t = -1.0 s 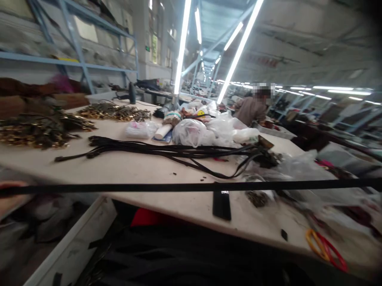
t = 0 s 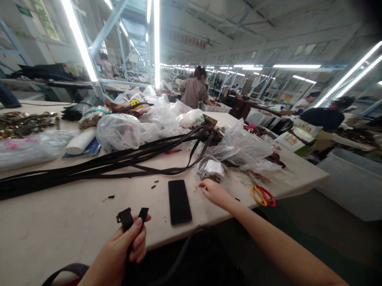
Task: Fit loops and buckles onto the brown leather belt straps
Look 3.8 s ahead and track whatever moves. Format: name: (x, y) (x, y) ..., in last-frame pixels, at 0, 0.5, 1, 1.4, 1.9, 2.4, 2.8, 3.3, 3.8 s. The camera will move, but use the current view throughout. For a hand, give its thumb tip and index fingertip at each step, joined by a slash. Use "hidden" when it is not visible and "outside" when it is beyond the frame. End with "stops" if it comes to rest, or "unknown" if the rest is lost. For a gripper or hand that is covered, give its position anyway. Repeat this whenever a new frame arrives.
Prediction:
dark leather belt strap: (127, 224) (145, 227) (123, 257) (120, 266) (121, 244) (120, 245) (121, 263) outside (138, 261)
small metal belt loop: (198, 187) (195, 188) (149, 241) (144, 261) (134, 245) hidden hidden hidden hidden
left hand: (146, 219)/(148, 221) (164, 221)/(164, 229) (139, 250)/(139, 269) (134, 264)/(144, 228) (122, 247)/(135, 215) (106, 243)/(125, 211) (112, 258)/(126, 248) outside (137, 266)/(126, 273)
right hand: (201, 190)/(198, 190) (200, 189)/(200, 188) (157, 241)/(153, 240) (150, 257)/(138, 248) (133, 239)/(135, 247) (117, 247)/(126, 235) (98, 277)/(109, 261) unknown

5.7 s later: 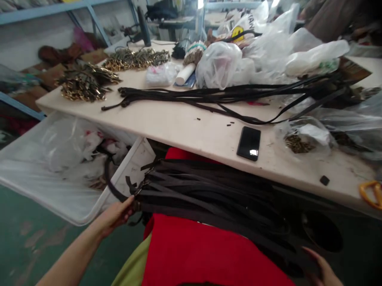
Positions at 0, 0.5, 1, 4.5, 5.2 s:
dark leather belt strap: hidden hidden (204, 98) (230, 123) (226, 120)
small metal belt loop: hidden hidden hidden (311, 125) (243, 123)
left hand: (130, 197)/(126, 210) (138, 111)/(137, 112) (170, 90)/(169, 93) (249, 122)/(240, 132) (244, 119)/(237, 134)

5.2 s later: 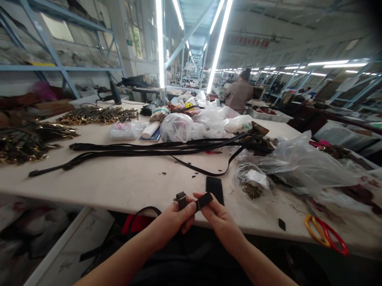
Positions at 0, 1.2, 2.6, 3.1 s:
dark leather belt strap: (183, 203) (179, 197) (191, 202) (186, 200)
small metal belt loop: (198, 204) (184, 204) hidden hidden
left hand: (197, 203)/(195, 219) (180, 196)/(188, 188) (192, 202)/(186, 204) (191, 202)/(187, 205)
right hand: (200, 205)/(196, 202) (183, 197)/(186, 205) (199, 201)/(195, 200) (189, 202)/(185, 196)

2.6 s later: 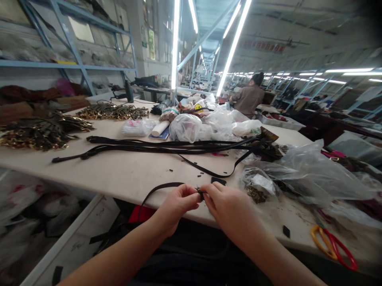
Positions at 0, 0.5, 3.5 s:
left hand: (202, 194)/(196, 196) (200, 195)/(196, 198) (156, 146)/(158, 149)
right hand: (208, 194)/(204, 194) (198, 195)/(194, 190) (185, 176)/(185, 177)

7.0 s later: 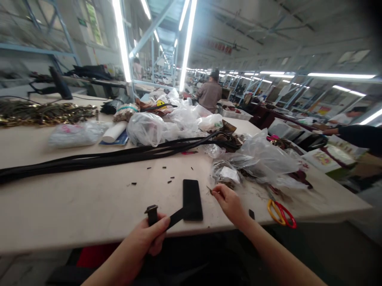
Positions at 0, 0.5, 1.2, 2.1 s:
dark leather belt strap: (153, 218) (151, 241) (164, 252) (172, 260)
small metal belt loop: (209, 189) (176, 238) hidden hidden
left hand: (170, 216)/(166, 222) (172, 238)/(169, 244) (166, 240)/(179, 235) (173, 257)/(162, 257)
right hand: (214, 192)/(214, 193) (182, 236)/(173, 227) (165, 273)/(174, 271) (186, 273)/(173, 268)

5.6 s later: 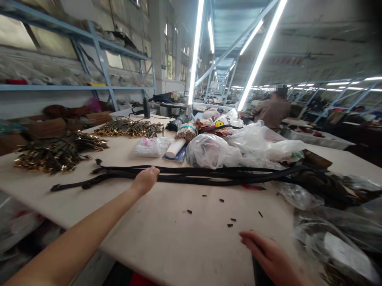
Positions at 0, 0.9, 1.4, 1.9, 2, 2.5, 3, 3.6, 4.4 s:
dark leather belt strap: (200, 174) (217, 224) outside hidden hidden outside outside outside outside
small metal belt loop: hidden hidden hidden hidden hidden hidden (356, 283) outside outside
left hand: (158, 177)/(159, 178) (163, 201)/(168, 202) unknown
right hand: (247, 242)/(241, 238) (271, 227)/(265, 217) unknown

